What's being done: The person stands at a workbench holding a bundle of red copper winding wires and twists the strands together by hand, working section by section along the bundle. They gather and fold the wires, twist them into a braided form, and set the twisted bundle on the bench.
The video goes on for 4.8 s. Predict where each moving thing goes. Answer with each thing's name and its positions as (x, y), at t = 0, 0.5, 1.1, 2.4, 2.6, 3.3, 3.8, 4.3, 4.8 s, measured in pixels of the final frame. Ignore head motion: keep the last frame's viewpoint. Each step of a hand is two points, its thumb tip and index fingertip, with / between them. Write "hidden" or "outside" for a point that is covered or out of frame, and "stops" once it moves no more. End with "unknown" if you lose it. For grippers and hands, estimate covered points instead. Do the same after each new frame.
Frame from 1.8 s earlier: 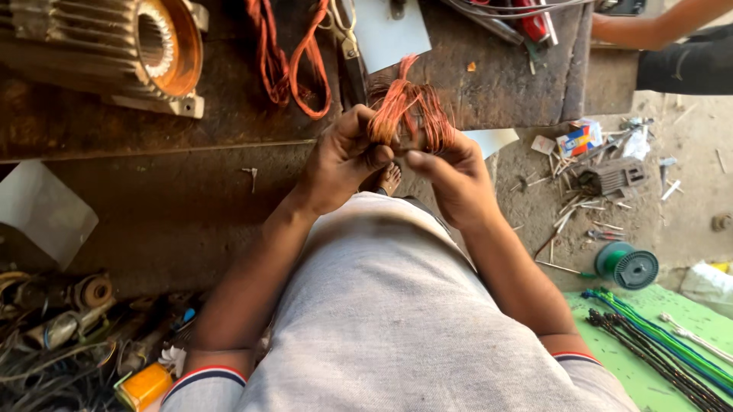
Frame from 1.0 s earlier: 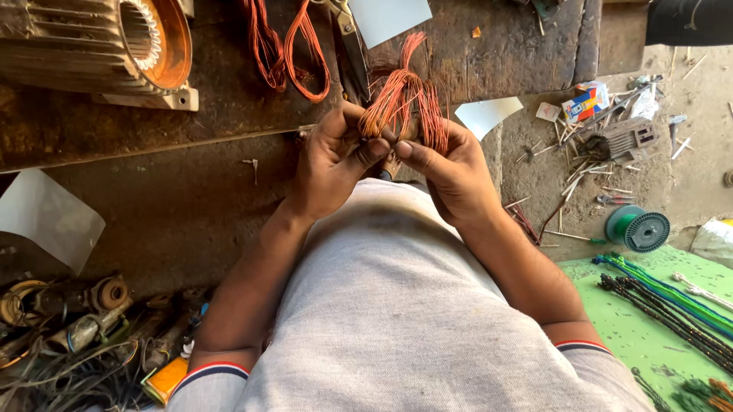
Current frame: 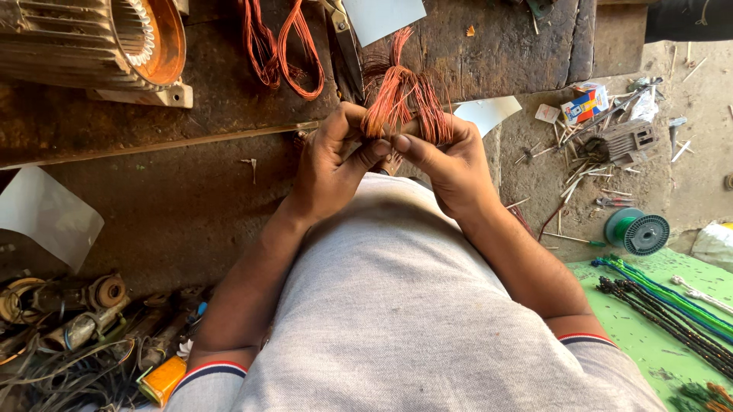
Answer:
looped red copper wire bundle: (404, 92) (412, 88) (416, 81) (426, 68) (428, 67) (435, 60) stops
left hand: (385, 146)/(377, 131) (396, 145)/(385, 127) (400, 137)/(396, 120) (427, 134)/(395, 119) (423, 130)/(398, 115) (411, 113)/(406, 104) (416, 113)/(401, 100) (413, 119)/(400, 105) (416, 122)/(399, 107)
right hand: (403, 143)/(398, 130) (406, 141)/(399, 123) (423, 136)/(414, 117) (422, 111)/(416, 105) (425, 110)/(417, 97) (451, 105)/(444, 93) (432, 110)/(427, 87) (444, 104)/(434, 94) (433, 108)/(422, 92)

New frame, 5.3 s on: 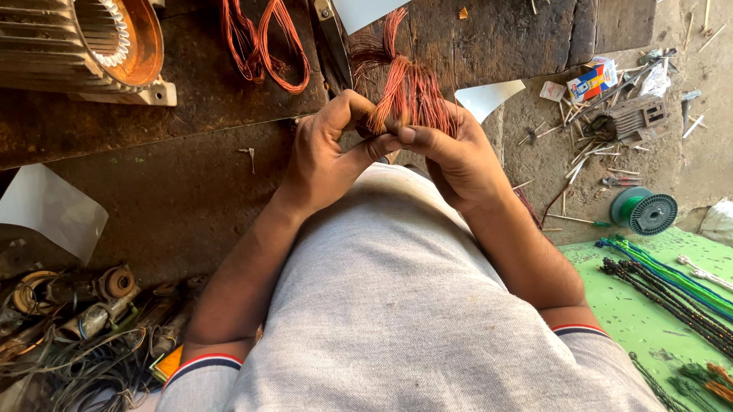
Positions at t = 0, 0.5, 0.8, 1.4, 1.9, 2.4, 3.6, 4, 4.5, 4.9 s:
left hand: (396, 142)/(380, 125) (387, 137)/(386, 127) (379, 130)/(374, 118) (386, 136)/(368, 119) (390, 140)/(369, 123) (389, 135)/(369, 121) (390, 147)/(374, 130) (390, 152)/(376, 134) (396, 156)/(377, 136) (404, 153)/(378, 134)

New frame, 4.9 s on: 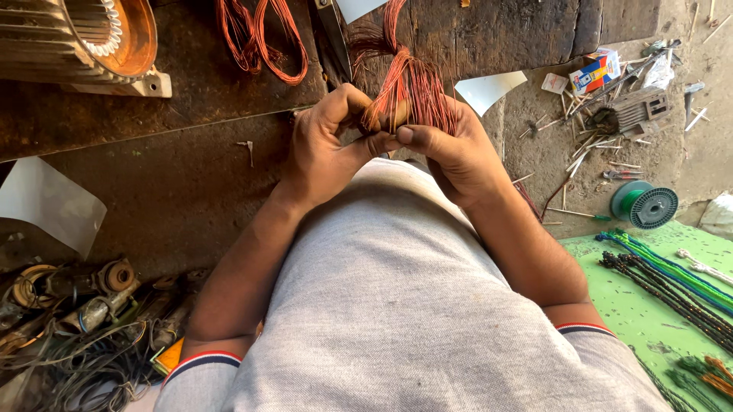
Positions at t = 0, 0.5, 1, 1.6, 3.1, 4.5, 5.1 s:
left hand: (400, 141)/(374, 122) (392, 131)/(382, 113) (393, 137)/(377, 116) (395, 139)/(379, 121) (386, 135)/(372, 119) (384, 139)/(367, 126) (386, 146)/(369, 130)
right hand: (406, 135)/(396, 113) (410, 119)/(406, 99) (409, 121)/(402, 97) (403, 123)/(399, 99) (399, 126)/(396, 112) (402, 121)/(403, 116) (398, 127)/(399, 122)

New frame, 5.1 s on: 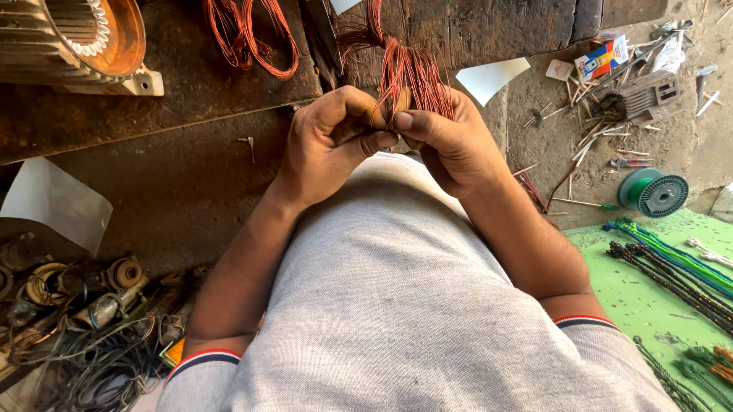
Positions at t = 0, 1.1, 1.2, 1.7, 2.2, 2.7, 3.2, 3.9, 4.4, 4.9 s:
looped red copper wire bundle: (408, 71) (409, 72) (410, 71) (412, 71) (422, 62) (463, 43) outside outside stops
twisted red copper wire bundle: (227, 32) (227, 32) (227, 32) (227, 32) (227, 32) (227, 32) (227, 32) outside outside outside
left hand: (393, 139)/(375, 123) (395, 132)/(378, 118) (395, 133)/(380, 119) (391, 133)/(381, 119) (410, 142)/(405, 116) (201, 57)/(194, 49) (175, 10)/outside outside outside outside
right hand: (405, 120)/(405, 114) (405, 114)/(406, 107) (408, 117)/(407, 107) (410, 120)/(414, 104) (402, 118)/(404, 79) (410, 158)/(420, 102) (278, 58)/(260, 6) (263, 34)/outside (269, 34)/outside (303, 96)/(306, 73)

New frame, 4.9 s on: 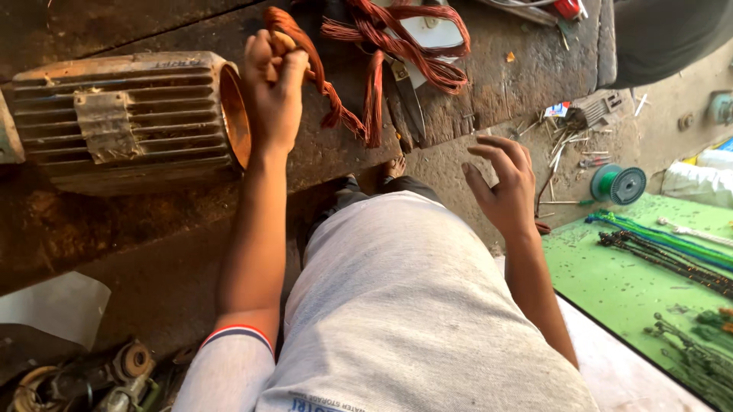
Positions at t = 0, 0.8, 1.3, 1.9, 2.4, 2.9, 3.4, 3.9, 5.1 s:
twisted red copper wire bundle: (312, 66) (392, 124) (432, 124) (449, 139) (451, 149) (459, 91) (451, 82) (447, 89) (434, 112)
left hand: (297, 51)/(295, 58) (372, 142)/(361, 124) (474, 140)/(453, 110) (516, 147)/(480, 137) (492, 165)/(477, 152) (529, 107)/(513, 98) (497, 95)/(496, 83) (488, 100)/(484, 94) (514, 70)/(521, 88)
right hand: (466, 166)/(471, 149) (488, 122)/(495, 108) (554, 112)/(560, 102) (580, 119)/(580, 110) (604, 116)/(614, 121) (593, 65)/(600, 67) (564, 94)/(579, 74) (565, 88)/(575, 72) (519, 161)/(530, 120)

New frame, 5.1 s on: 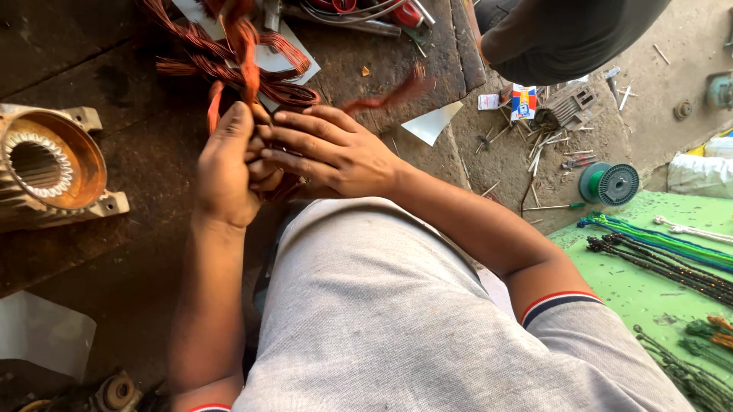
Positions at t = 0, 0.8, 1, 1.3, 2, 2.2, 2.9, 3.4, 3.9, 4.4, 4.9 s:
twisted red copper wire bundle: (261, 143) (160, 179) (145, 185) (134, 178) (140, 206) (148, 195) (130, 108) (149, 128) (152, 122) (190, 164) (196, 204)
left hand: (236, 105)/(260, 121) (95, 111)/(135, 127) (52, 102)/(90, 116) (53, 95)/(97, 104) (22, 61)/(61, 53) (31, 71)/(61, 70) (35, 60)/(39, 63) outside/(71, 84) (73, 104)/(84, 95) (105, 112)/(145, 104) (20, 93)/(83, 66)
right hand: (291, 192)/(266, 152) (199, 174)/(175, 160) (197, 174)/(204, 158) (197, 168)/(199, 162) (218, 201)/(214, 186) (225, 199)/(227, 184) (167, 118)/(164, 100) (186, 147)/(193, 170) (180, 138)/(196, 163) (246, 145)/(235, 191) (315, 121)/(279, 149)

